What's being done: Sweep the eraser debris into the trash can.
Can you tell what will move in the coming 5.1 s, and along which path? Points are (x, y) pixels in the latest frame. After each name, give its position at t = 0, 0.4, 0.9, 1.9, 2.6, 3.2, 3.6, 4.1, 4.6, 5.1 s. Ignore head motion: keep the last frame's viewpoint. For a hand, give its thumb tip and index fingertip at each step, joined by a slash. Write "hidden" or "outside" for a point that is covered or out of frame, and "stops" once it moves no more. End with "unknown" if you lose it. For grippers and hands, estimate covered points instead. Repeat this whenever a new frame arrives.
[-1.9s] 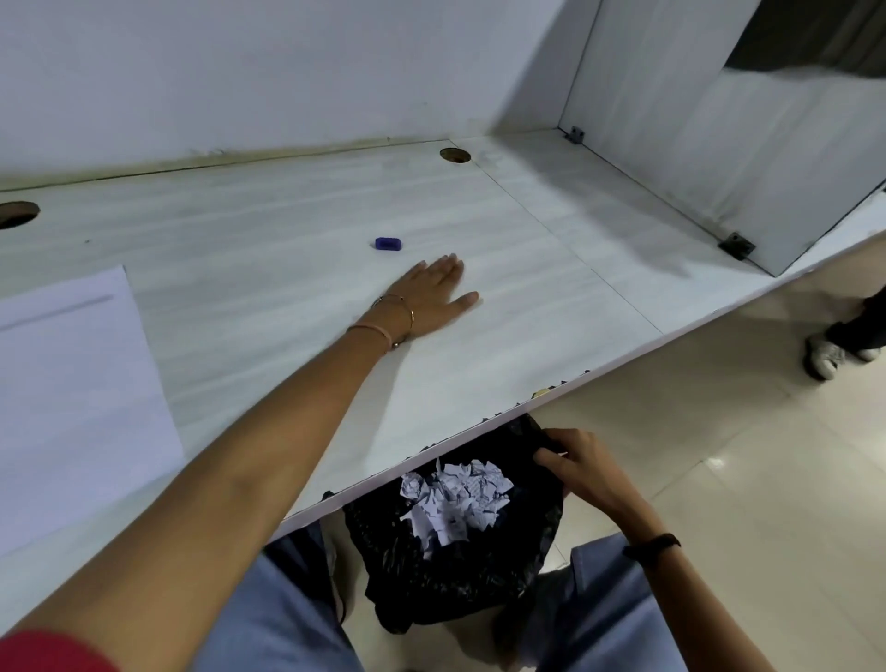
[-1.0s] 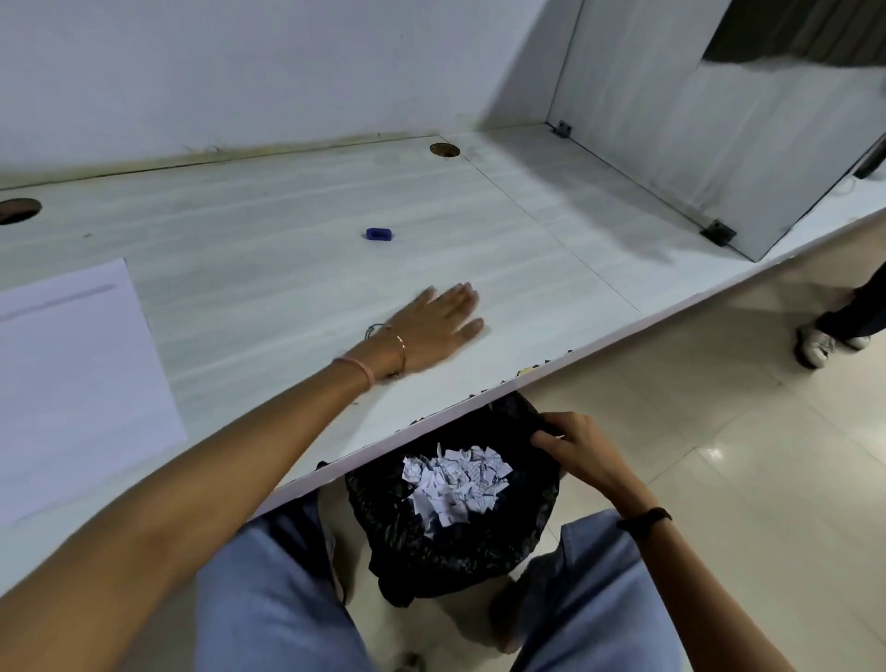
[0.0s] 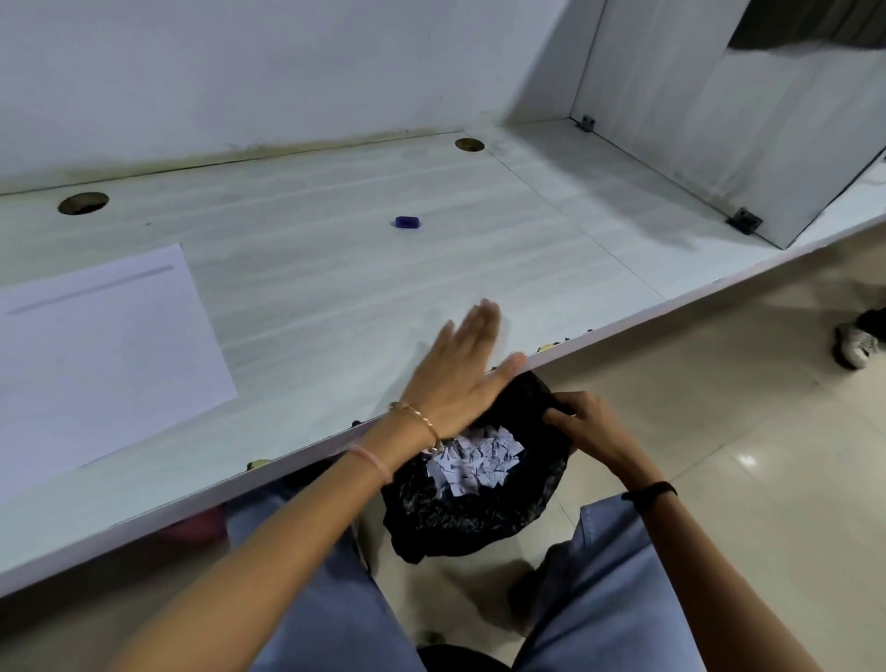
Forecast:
black-lined trash can: (475, 464) (463, 468) (460, 468) (466, 465) (470, 464) (474, 468) (479, 477) (497, 470) (545, 465) (551, 460)
left hand: (519, 357)/(492, 303) (440, 344)/(397, 307) (383, 332)/(341, 300) (350, 288)/(318, 262) (465, 324)/(456, 285) (535, 394)/(550, 346) (546, 421)/(558, 369) (560, 408)/(582, 399) (576, 413)/(574, 427) (566, 427)/(566, 429)
right hand: (548, 415)/(555, 425) (534, 412)/(553, 428) (532, 413)/(537, 426) (534, 408)/(537, 414) (535, 405)/(537, 414) (545, 415)/(550, 424) (557, 422)/(554, 428) (583, 436)/(588, 449) (624, 477)/(638, 491) (603, 491)/(600, 487)

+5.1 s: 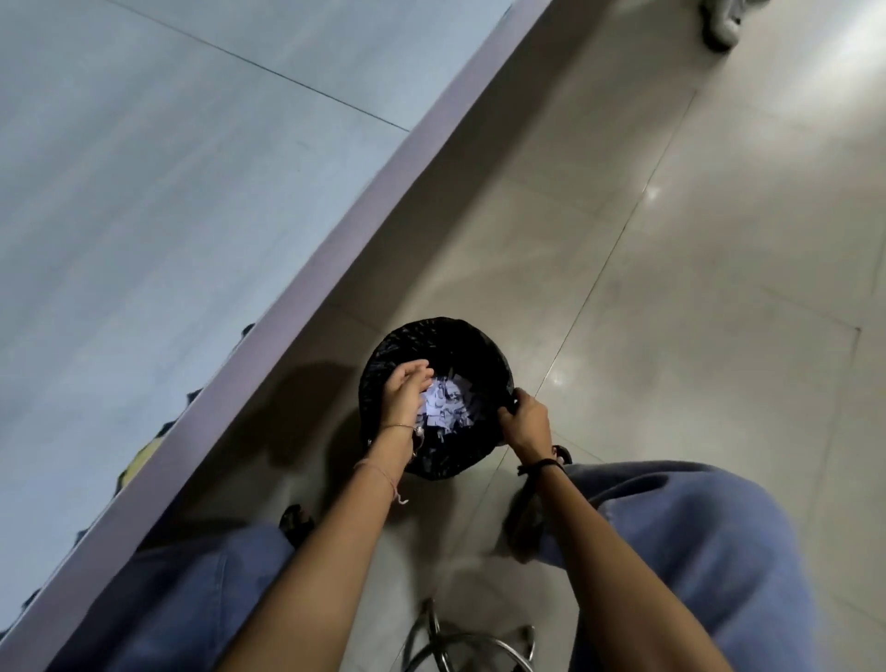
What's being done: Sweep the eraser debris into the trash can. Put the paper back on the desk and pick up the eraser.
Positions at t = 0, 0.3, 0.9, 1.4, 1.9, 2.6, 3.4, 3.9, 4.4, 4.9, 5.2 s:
left hand: (423, 372)/(429, 368) (421, 362)/(429, 356) (401, 341)/(427, 352) (381, 344)/(423, 355) (408, 374)/(425, 360) unknown
right hand: (506, 414)/(502, 406) (505, 406)/(503, 400) (452, 353)/(456, 335) (443, 369)/(444, 359) (437, 374)/(424, 384) unknown

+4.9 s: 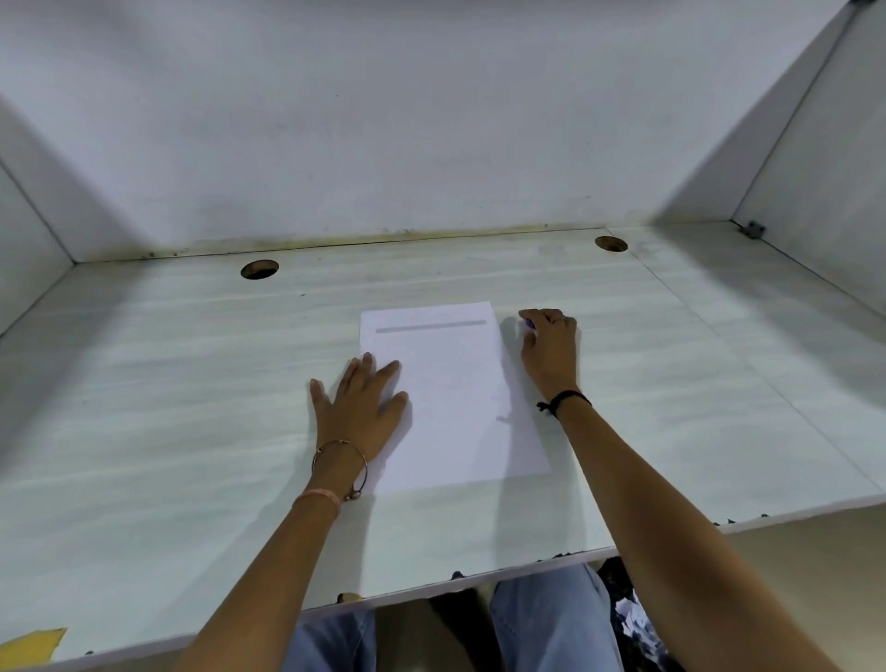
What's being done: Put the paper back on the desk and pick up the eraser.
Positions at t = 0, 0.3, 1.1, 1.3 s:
small blue eraser: (530, 323) (527, 338) (520, 352) (520, 352)
right hand: (537, 336)/(525, 317) (522, 339)/(529, 330) (526, 347)/(536, 344) (510, 384)/(507, 377)

